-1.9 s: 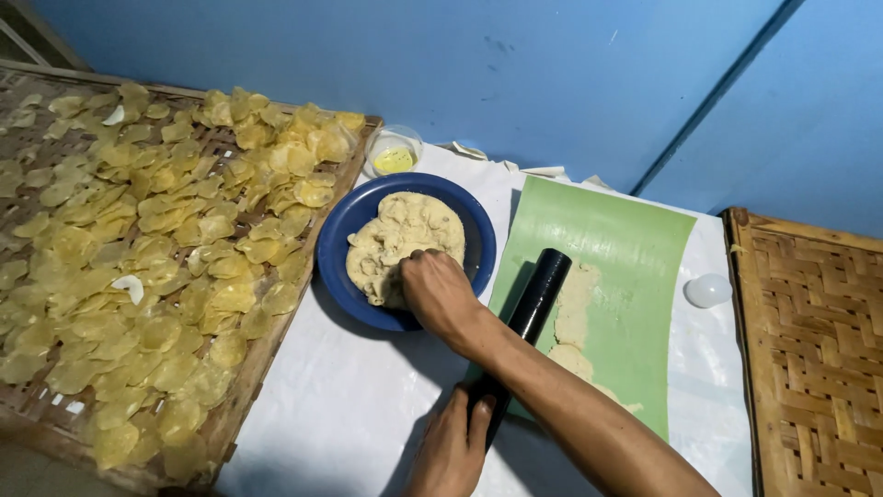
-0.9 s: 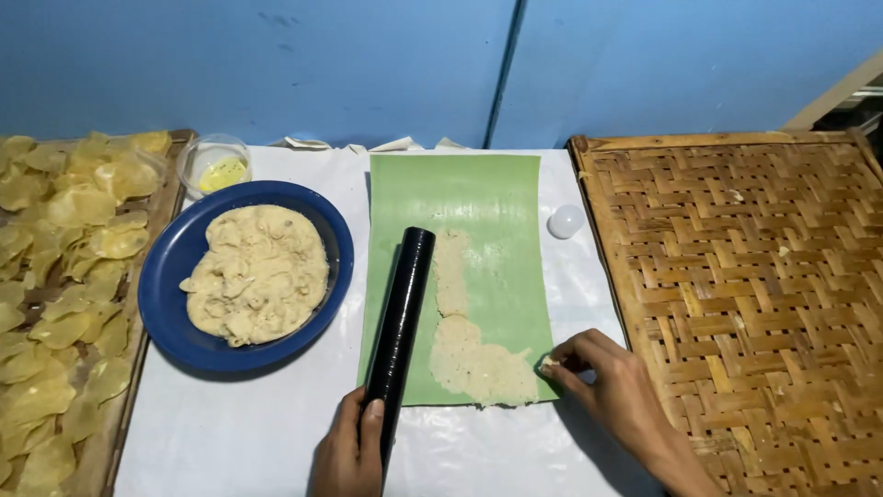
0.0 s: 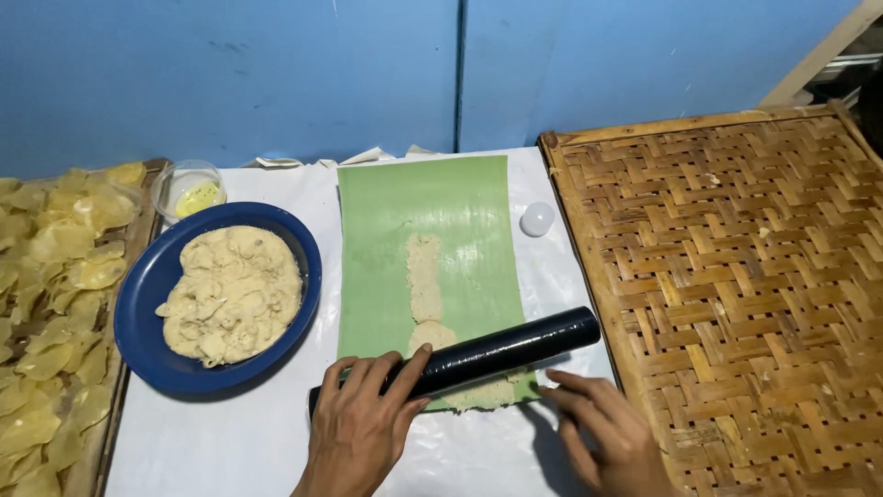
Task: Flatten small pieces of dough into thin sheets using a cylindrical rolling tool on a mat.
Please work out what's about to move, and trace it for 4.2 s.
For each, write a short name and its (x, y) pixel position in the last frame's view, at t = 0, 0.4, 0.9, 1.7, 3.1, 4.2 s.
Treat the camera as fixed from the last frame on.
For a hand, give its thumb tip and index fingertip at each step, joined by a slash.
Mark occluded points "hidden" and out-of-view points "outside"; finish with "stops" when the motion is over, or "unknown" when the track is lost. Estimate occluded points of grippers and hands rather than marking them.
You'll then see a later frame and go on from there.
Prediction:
black rolling pin: (459, 364) (454, 386) (456, 358) (453, 381) (451, 367) (468, 363)
left hand: (424, 399)/(425, 347) (420, 414)/(430, 364) (424, 360)/(418, 311) (423, 399)/(435, 360) (419, 360)/(400, 308) (419, 379)/(428, 341)
right hand: (566, 414)/(542, 390) (522, 359)/(516, 321) (513, 307)/(521, 264) (520, 352)/(522, 300) (499, 332)/(502, 275) (536, 329)/(530, 312)

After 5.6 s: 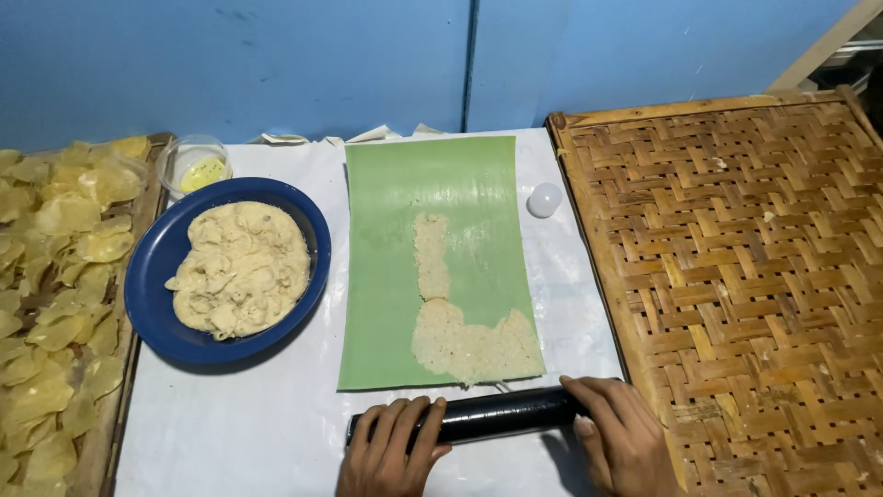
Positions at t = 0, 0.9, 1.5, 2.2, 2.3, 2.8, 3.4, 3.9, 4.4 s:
black rolling pin: (486, 416) (475, 359) (473, 349) (471, 331) (475, 346) (471, 326) (471, 346) (482, 384) (479, 422)
left hand: (455, 437)/(439, 401) (441, 399)/(418, 339) (431, 368)/(411, 311) (434, 326)/(409, 275) (438, 364)/(409, 309) (434, 309)/(411, 267) (429, 348)/(412, 301) (434, 445)/(418, 390) (435, 453)/(410, 425)
right hand: (584, 419)/(566, 380) (520, 330)/(529, 272) (525, 304)/(539, 248) (516, 297)/(529, 240) (520, 333)/(533, 272) (517, 287)/(525, 236) (523, 334)/(532, 281) (548, 425)/(544, 370) (578, 429)/(572, 388)

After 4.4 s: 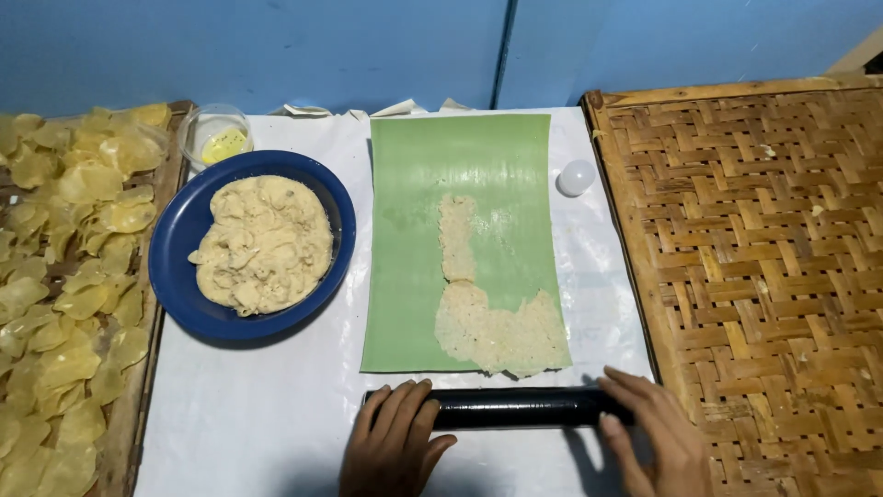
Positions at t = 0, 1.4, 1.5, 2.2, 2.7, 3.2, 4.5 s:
black rolling pin: (504, 407) (382, 281) (385, 282) (416, 291) (420, 296) (421, 295) (215, 392)
tiny dough scrap: (516, 374) (525, 374) (522, 373) (504, 396) (493, 360) (484, 356) hidden
left hand: (457, 435)/(433, 406) (398, 377)/(366, 377) (399, 378)/(369, 376) (418, 387)/(389, 387) (420, 390)/(389, 387) (421, 390)/(388, 394) (319, 415)/(320, 413)
right hand: (606, 420)/(601, 379) (528, 375)/(513, 379) (526, 371)/(515, 378) (504, 397)/(498, 397) (500, 366)/(498, 360) (523, 393)/(491, 350) (259, 259)/(256, 255)

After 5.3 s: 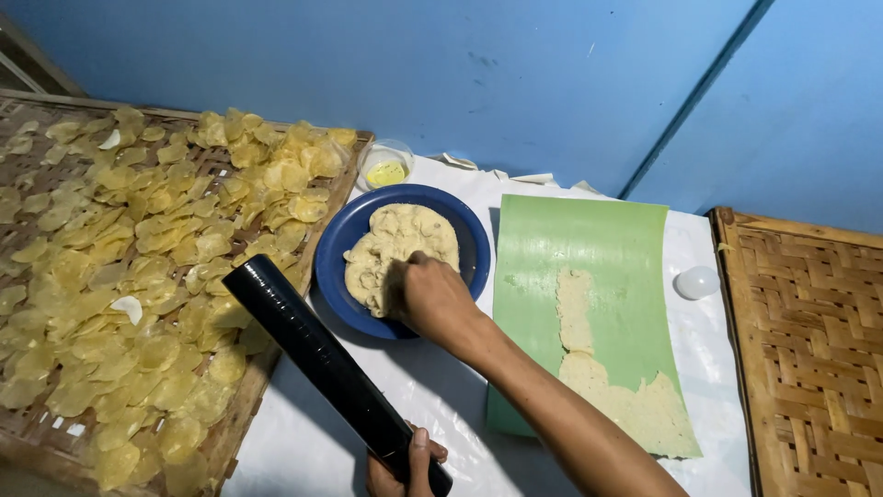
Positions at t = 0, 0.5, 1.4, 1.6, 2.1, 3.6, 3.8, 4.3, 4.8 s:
black rolling pin: (339, 377) (341, 377) (329, 385) (338, 380) (458, 339) (583, 421) (579, 408) (580, 410) (571, 412)
small dough piece: hidden hidden (431, 260) (518, 277) (567, 403) hidden (570, 397) stops
left hand: (421, 434)/(417, 430) (422, 436)/(422, 437) (423, 439)/(443, 467) (436, 443)/(446, 459) (506, 426)/(490, 410) (523, 441)/(540, 393) (524, 424)/(533, 365) (526, 428)/(534, 375) (537, 424)/(527, 367)
right hand: (402, 297)/(394, 277) (411, 284)/(404, 283) (429, 266)/(424, 257) (503, 289)/(507, 275) (589, 431)/(561, 384) (606, 410)/(610, 353) (605, 385)/(609, 330) (618, 375)/(632, 317) (610, 382)/(619, 327)

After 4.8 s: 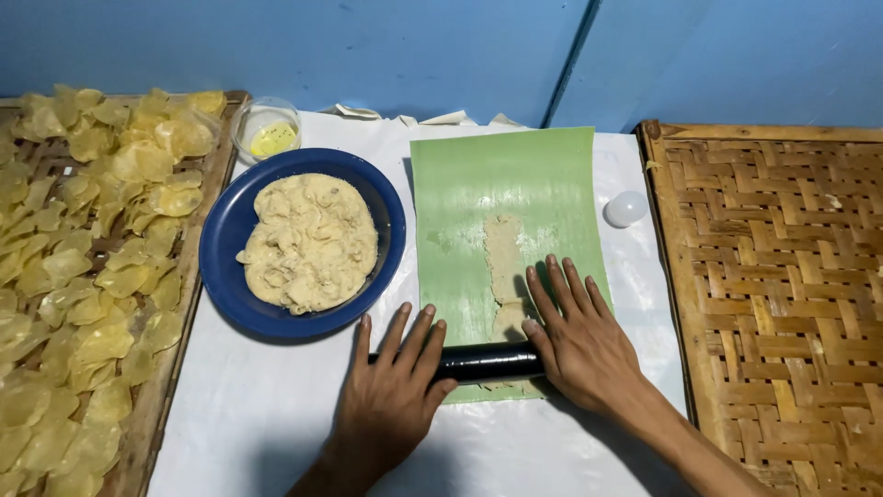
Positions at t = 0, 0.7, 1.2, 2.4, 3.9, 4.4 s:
black rolling pin: (490, 362) (491, 364) (497, 377) (512, 392) (507, 379) (504, 345)
left hand: (458, 380)/(442, 326) (458, 407)/(444, 346) (465, 429)/(447, 368) (486, 406)/(469, 344) (465, 406)/(466, 354) (475, 343)/(457, 292)
right hand: (526, 325)/(529, 268) (527, 345)/(532, 285) (536, 368)/(541, 306) (562, 369)/(569, 310) (547, 382)/(545, 329) (533, 319)/(537, 260)

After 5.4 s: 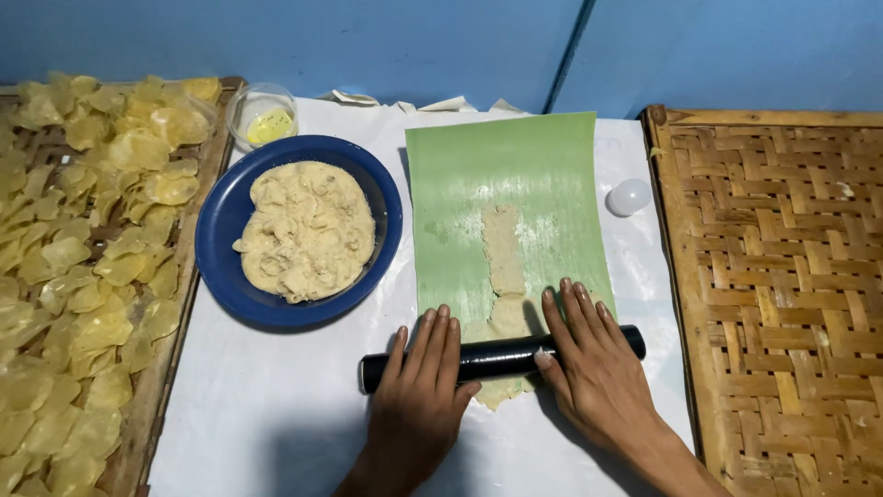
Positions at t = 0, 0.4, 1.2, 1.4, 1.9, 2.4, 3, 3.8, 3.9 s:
black rolling pin: (502, 358) (498, 304) (493, 291) (495, 292) (501, 348) (507, 390) (520, 447) (395, 318) (391, 319)
left hand: (481, 381)/(456, 320) (468, 281)/(442, 239) (488, 295)/(456, 237) (494, 302)/(456, 242) (485, 312)/(458, 259) (501, 402)/(478, 343) (485, 479)/(471, 423) (448, 423)/(401, 427) (445, 425)/(403, 429)
right hand: (539, 355)/(545, 293) (516, 228)/(533, 184) (535, 253)/(542, 196) (533, 259)/(549, 198) (539, 295)/(561, 235) (571, 384)/(566, 325) outside/(666, 408) (503, 400)/(495, 401) (503, 398)/(495, 399)

